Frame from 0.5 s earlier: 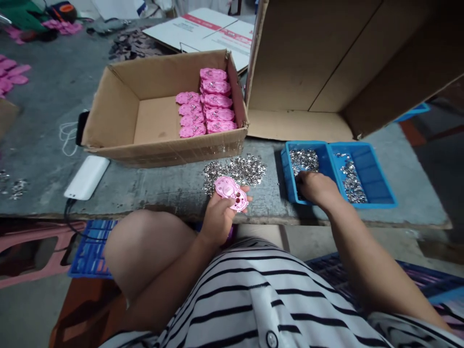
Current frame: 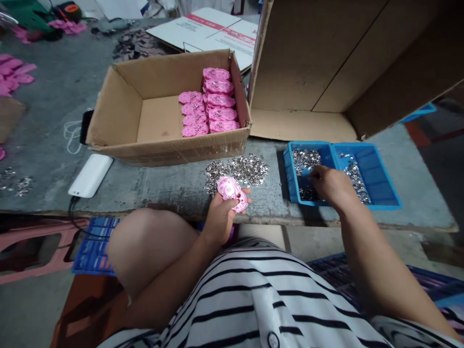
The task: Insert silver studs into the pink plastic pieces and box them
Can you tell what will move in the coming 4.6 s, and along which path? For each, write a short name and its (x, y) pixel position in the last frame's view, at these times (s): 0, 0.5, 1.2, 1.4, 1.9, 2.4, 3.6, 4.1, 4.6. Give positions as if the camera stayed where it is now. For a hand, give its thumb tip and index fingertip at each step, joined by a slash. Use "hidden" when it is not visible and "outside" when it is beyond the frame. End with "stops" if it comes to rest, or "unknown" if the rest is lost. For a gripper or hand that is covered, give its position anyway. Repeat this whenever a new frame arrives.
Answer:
left hand: (241, 200)/(238, 187) (241, 201)/(237, 187) (231, 190)/(232, 185) (226, 183)/(233, 185) (231, 183)/(235, 186) (230, 184)/(235, 188) stops
right hand: (311, 177)/(308, 178) (312, 171)/(308, 173) (245, 189)/(252, 193) (243, 190)/(250, 194) (234, 198)/(242, 206) (233, 200)/(242, 206) (277, 204)/(266, 187) (273, 194)/(267, 182) (268, 188)/(263, 189)

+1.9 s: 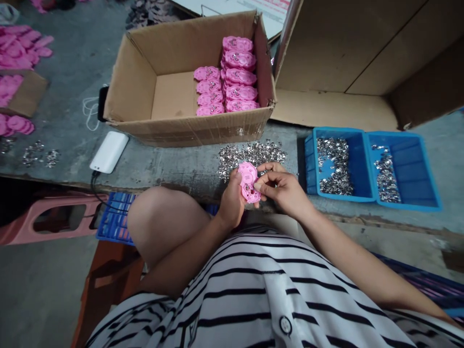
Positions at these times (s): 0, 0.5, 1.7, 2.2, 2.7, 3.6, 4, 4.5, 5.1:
pink plastic piece: (249, 182) (249, 183) (248, 183) (248, 183) (247, 182) (244, 174) stops
left hand: (248, 167)/(251, 171) (247, 169)/(251, 174) (245, 170)/(251, 174) (245, 170)/(250, 174) (245, 172)/(250, 172) (239, 168)/(249, 160) (246, 173)/(243, 152) (247, 174)/(243, 151) (244, 172)/(246, 158)
right hand: (250, 183)/(258, 192) (249, 185)/(257, 192) (292, 195)/(282, 176) (290, 183)/(284, 171) (284, 178)/(278, 178) (255, 179)/(259, 185) (257, 177)/(260, 183) (255, 176)/(259, 184) (271, 181)/(272, 185)

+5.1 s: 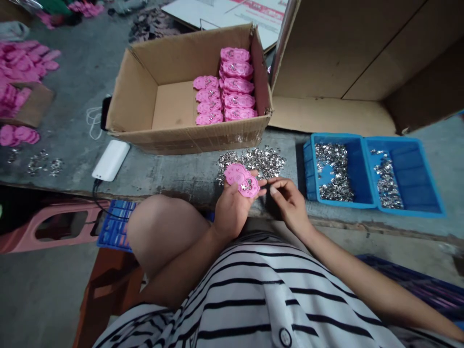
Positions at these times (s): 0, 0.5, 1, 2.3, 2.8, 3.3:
pink plastic piece: (242, 180) (204, 113) (206, 78) (208, 84) stops
left hand: (242, 181)/(245, 167) (214, 115)/(210, 100) (234, 83)/(236, 77) (247, 102)/(245, 92) (250, 187)/(250, 166) (188, 187)/(191, 170)
right hand: (271, 189)/(271, 192) (280, 207)/(277, 208) (283, 205)/(279, 210) (289, 212)/(282, 215) (327, 173)/(319, 169) (306, 173)/(306, 176)

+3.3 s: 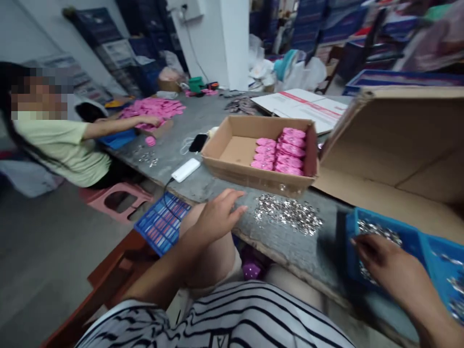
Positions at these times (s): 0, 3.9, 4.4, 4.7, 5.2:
empty cardboard box: (402, 159) outside outside (437, 93) (371, 115)
left hand: (241, 205)/(245, 195) (218, 206)/(217, 205) (222, 207)/(221, 205) (219, 204)/(219, 203) (220, 203)/(216, 201)

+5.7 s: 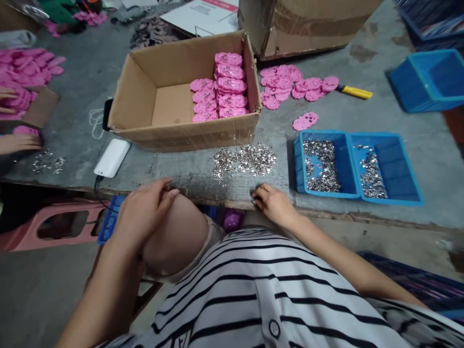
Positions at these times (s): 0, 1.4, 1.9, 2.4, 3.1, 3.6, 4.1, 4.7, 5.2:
pile of pink plastic pieces: (289, 85) (290, 83) (281, 126) (278, 132) (283, 125) stops
pink plastic piece: (330, 84) (330, 84) (330, 84) (319, 89) (320, 77) (271, 108) (267, 161) (258, 169) (254, 168)
left hand: (175, 190)/(173, 181) (308, 79)/(297, 71) (311, 101)/(305, 98) (318, 104)/(315, 97) (314, 93)/(317, 80) (288, 121)/(272, 106) (277, 167)/(273, 158) (276, 177)/(265, 172) (269, 180)/(257, 170)

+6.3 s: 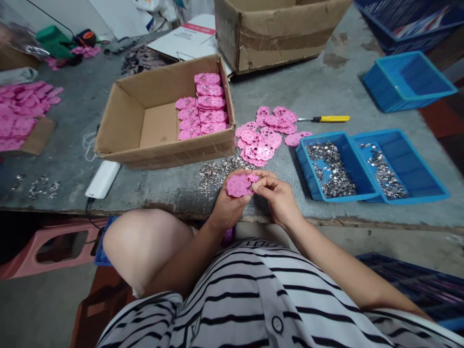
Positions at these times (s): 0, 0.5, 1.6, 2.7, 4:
left hand: (256, 197)/(243, 173) (256, 199)/(241, 178) (245, 196)/(241, 168) (244, 189)/(244, 176) (256, 197)/(240, 182)
right hand: (250, 184)/(254, 191) (249, 185)/(254, 192) (292, 167)/(297, 159) (313, 175)/(310, 178) (251, 192)/(258, 195)

